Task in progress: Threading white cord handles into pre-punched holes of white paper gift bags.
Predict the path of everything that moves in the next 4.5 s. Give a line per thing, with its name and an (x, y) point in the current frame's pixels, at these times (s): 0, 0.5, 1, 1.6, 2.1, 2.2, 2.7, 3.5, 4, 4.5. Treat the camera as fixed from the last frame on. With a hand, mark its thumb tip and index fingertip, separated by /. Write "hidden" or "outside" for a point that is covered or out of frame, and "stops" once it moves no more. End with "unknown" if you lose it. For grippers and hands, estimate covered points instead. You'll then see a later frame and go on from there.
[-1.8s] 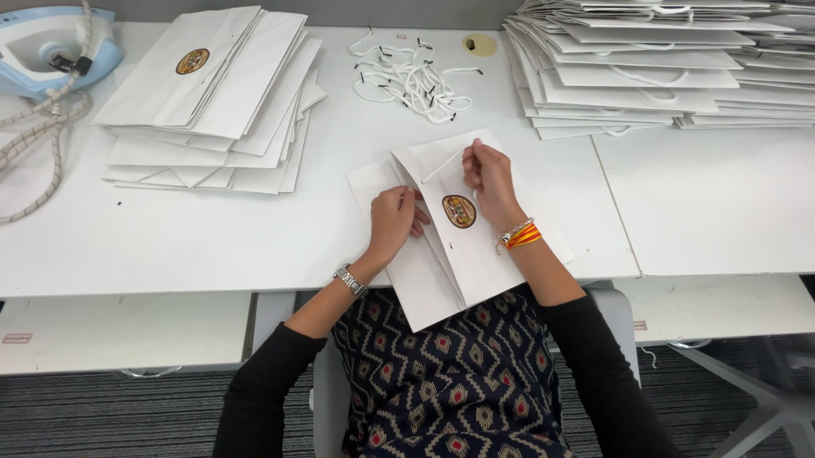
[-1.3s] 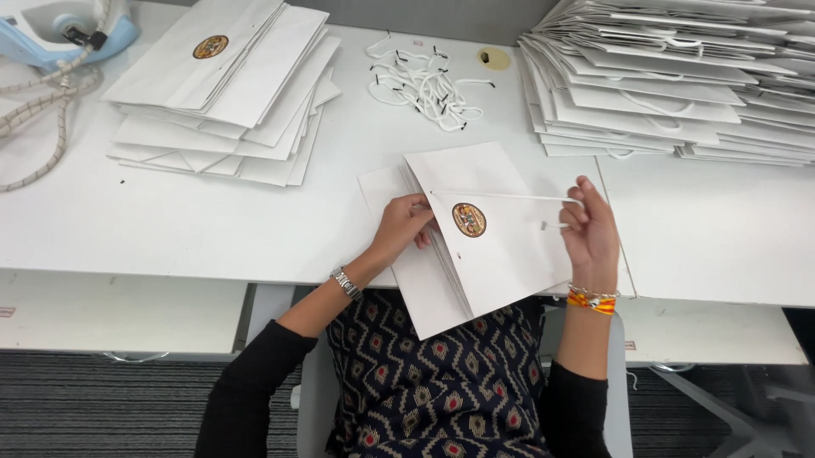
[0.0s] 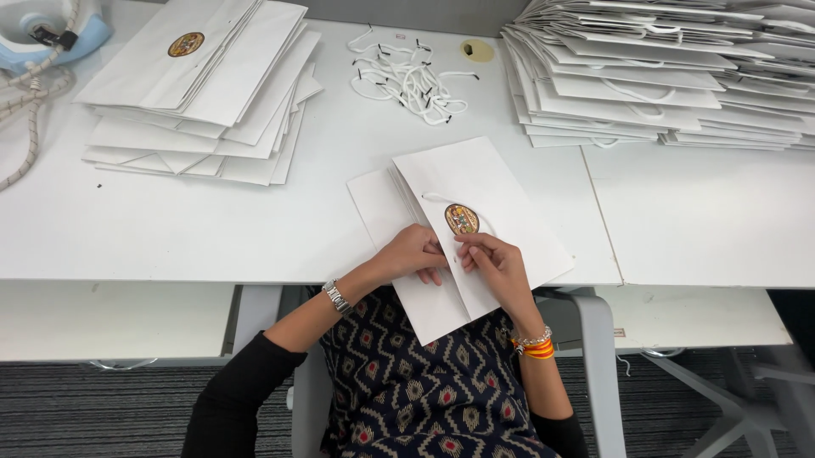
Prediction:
white paper gift bag with round logo: (460, 235) (460, 236) (460, 235) (460, 235) (461, 233) (460, 233) (460, 233) (459, 234) (443, 225) (451, 221)
white cord handle with black tips: (479, 214) (478, 214) (478, 213) (477, 212) (478, 211) (477, 211) (474, 204) (462, 216) (456, 223) hidden
left hand: (447, 260)/(447, 259) (449, 260)/(448, 259) (450, 260)/(449, 259) (446, 260)/(449, 255) (446, 266)/(437, 270) (447, 264)/(436, 272) (446, 255)/(446, 262) (440, 228)/(432, 196) (448, 208)/(431, 192) (450, 217)/(469, 199)
right hand: (471, 248)/(456, 240) (478, 255)/(464, 232) (464, 258)/(460, 253) (462, 262)/(465, 255) (456, 272)/(452, 250) (460, 270)/(456, 253) (474, 246)/(471, 246) (507, 230)/(496, 228) (446, 246)/(433, 250) (428, 214)/(411, 205)

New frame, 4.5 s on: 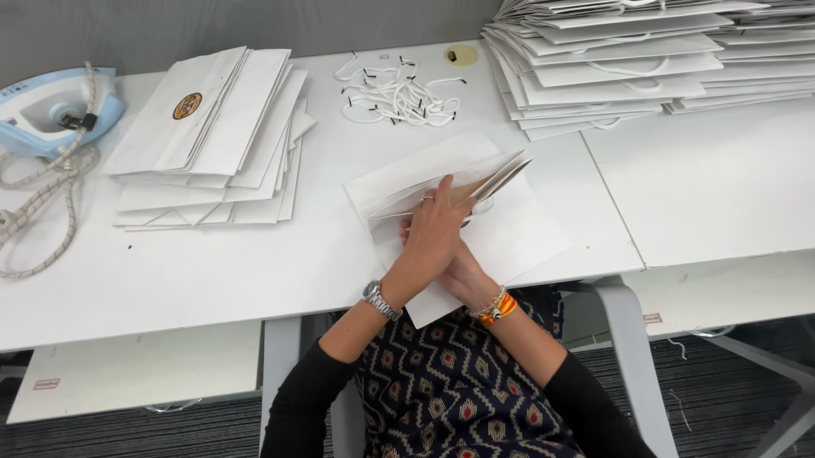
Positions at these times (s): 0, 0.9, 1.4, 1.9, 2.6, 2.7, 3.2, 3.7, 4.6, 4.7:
white paper gift bag with round logo: (455, 223) (442, 216) (437, 213) (444, 214) (445, 217) (443, 221) (433, 222) (450, 223) (439, 226) (440, 224)
left hand: (452, 219)/(469, 198) (444, 248)/(459, 211) (438, 250)/(442, 226) (439, 249)/(442, 223) (422, 220)/(423, 213) (421, 217)/(421, 211) (411, 211)/(407, 206) (401, 195)/(373, 175) (414, 215)/(395, 186) (414, 215)/(394, 186)
right hand: (429, 220)/(414, 214) (529, 236)/(537, 222) (436, 220)/(429, 196) (450, 227)/(436, 208) (438, 253)/(425, 223) (443, 244)/(431, 225) (467, 251)/(462, 237) (429, 280)/(433, 262) (434, 82)/(428, 80) (440, 47)/(439, 42)

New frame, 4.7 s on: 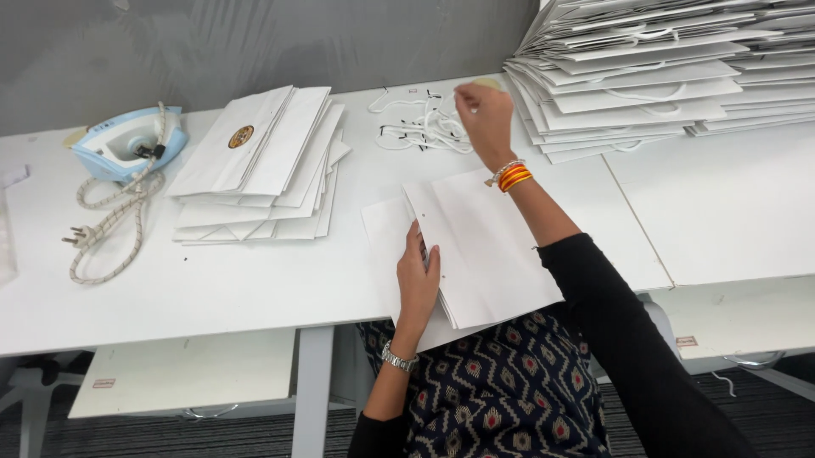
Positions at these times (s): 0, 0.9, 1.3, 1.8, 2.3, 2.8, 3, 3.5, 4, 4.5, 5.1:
white cord handle with black tips: (456, 127) (510, 265) (507, 276) (511, 282) (510, 299) (514, 327) stops
left hand: (435, 247)/(415, 220) (440, 252)/(421, 215) (442, 257)/(423, 219) (446, 255)/(435, 237) (453, 272)/(452, 260) (453, 276)/(451, 269) stops
right hand: (457, 94)/(456, 89) (509, 236)/(514, 221) (477, 243)/(479, 240) (473, 246)/(476, 241) (472, 255)/(467, 248) (481, 267)/(463, 262) (471, 271)/(459, 260) (473, 269)/(467, 256) (471, 273)/(467, 256) (473, 271)/(471, 265) (469, 268)/(464, 259)

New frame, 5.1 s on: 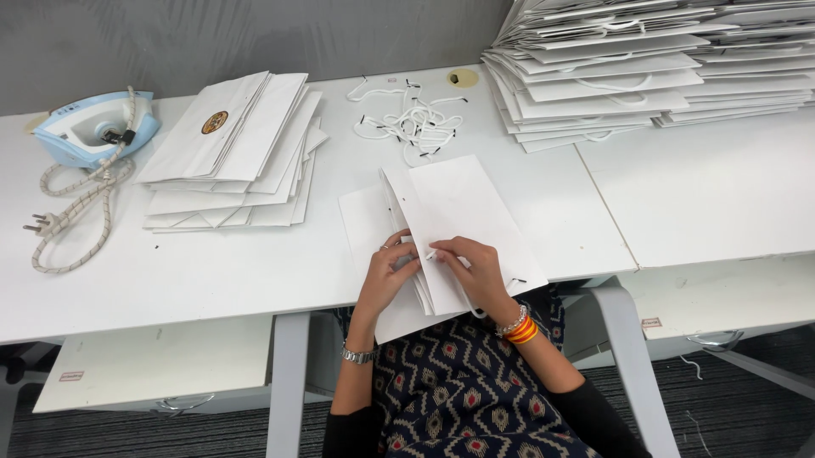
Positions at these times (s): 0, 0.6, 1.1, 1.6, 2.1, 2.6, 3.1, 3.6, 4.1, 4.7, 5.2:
white cord handle with black tips: (478, 313) (479, 309) (477, 307) (485, 264) (540, 242) (573, 236) (444, 229) (453, 230) (451, 227) (452, 227) (458, 220)
left hand: (420, 261)/(423, 263) (413, 256)/(424, 257) (405, 239)/(413, 246) (418, 245)/(419, 253) (417, 258)/(428, 243) (414, 259)/(424, 246) (422, 259)/(404, 209) (417, 208)/(427, 206) (413, 191)/(421, 198) (411, 189)/(414, 199) (405, 183)/(412, 197)
right hand: (437, 255)/(432, 247) (446, 249)/(441, 246) (441, 262)/(436, 254) (490, 230)/(485, 228) (578, 251)/(572, 247) (695, 235)/(703, 232) (432, 161)/(427, 180) (428, 185)/(416, 184) (420, 187)/(422, 187) (421, 188)/(418, 186) (425, 181)/(425, 182)

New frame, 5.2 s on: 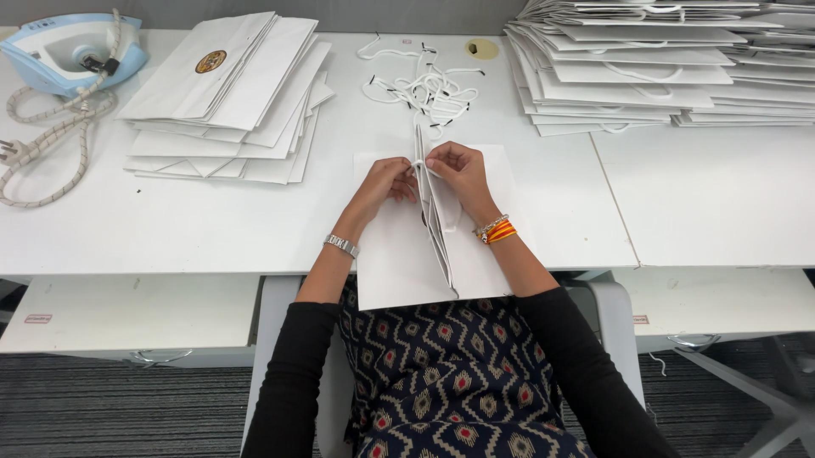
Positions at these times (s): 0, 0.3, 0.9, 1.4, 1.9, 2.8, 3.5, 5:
white cord handle with black tips: (415, 165) (398, 163) hidden hidden hidden (431, 203) stops
white cord handle with black tips: (457, 206) (458, 209) (467, 202) (478, 194) (495, 181) (495, 197) (491, 201) (513, 214)
left hand: (406, 160)/(411, 176) (388, 145)/(405, 158) (425, 194)/(403, 136) (424, 196)/(410, 146) (421, 195)/(412, 147) (426, 185)/(409, 147) (390, 200)/(372, 177) (403, 238)/(361, 210)
right hand: (428, 161)/(427, 161) (424, 172)/(424, 167) (450, 163)/(449, 158) (482, 160)/(479, 161) (513, 144)/(505, 146) (508, 158)/(507, 156) (462, 242)/(517, 213) (514, 248)/(536, 257)

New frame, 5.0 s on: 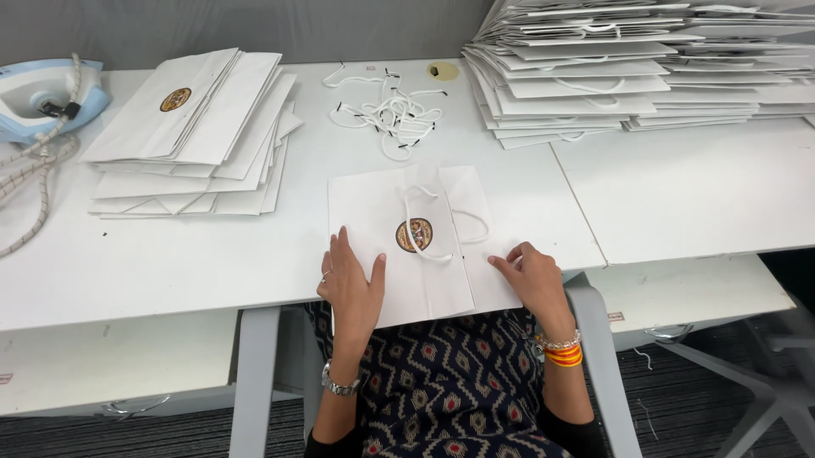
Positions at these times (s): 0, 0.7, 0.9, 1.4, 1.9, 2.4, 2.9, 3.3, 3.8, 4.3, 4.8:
white paper gift bag with round logo: (420, 244) outside outside outside (642, 10) (642, 10) (642, 10) (642, 10) (642, 10) hidden hidden
white cord handle with black tips: (485, 226) outside outside outside outside outside outside hidden hidden hidden hidden
white paper gift bag with round logo: (181, 107) (181, 107) (181, 107) (181, 107) (181, 107) (183, 113) (213, 120) (321, 223) (430, 261) (423, 259) (425, 256)
white cord handle with black tips: hidden hidden hidden hidden hidden hidden (413, 162) (432, 156) (487, 119) (444, 238) (415, 215)
left hand: (384, 257)/(341, 232) (340, 246)/(314, 224) (344, 247)/(320, 226) (342, 247)/(325, 226) (307, 199)/(288, 182) (190, 127)/(173, 133) (131, 112)/(136, 99) (220, 144)/(247, 144) (370, 224)/(381, 209) (366, 229)/(366, 213) (353, 221)/(363, 219)
right hand: (492, 259)/(514, 266) (668, 35)/(675, 26) outside outside (484, 112)/(471, 107) (416, 211)/(413, 220) (415, 190)/(414, 168) (432, 157)/(435, 155) (505, 106)/(501, 108) (418, 197)/(402, 189) (393, 204)/(404, 211)

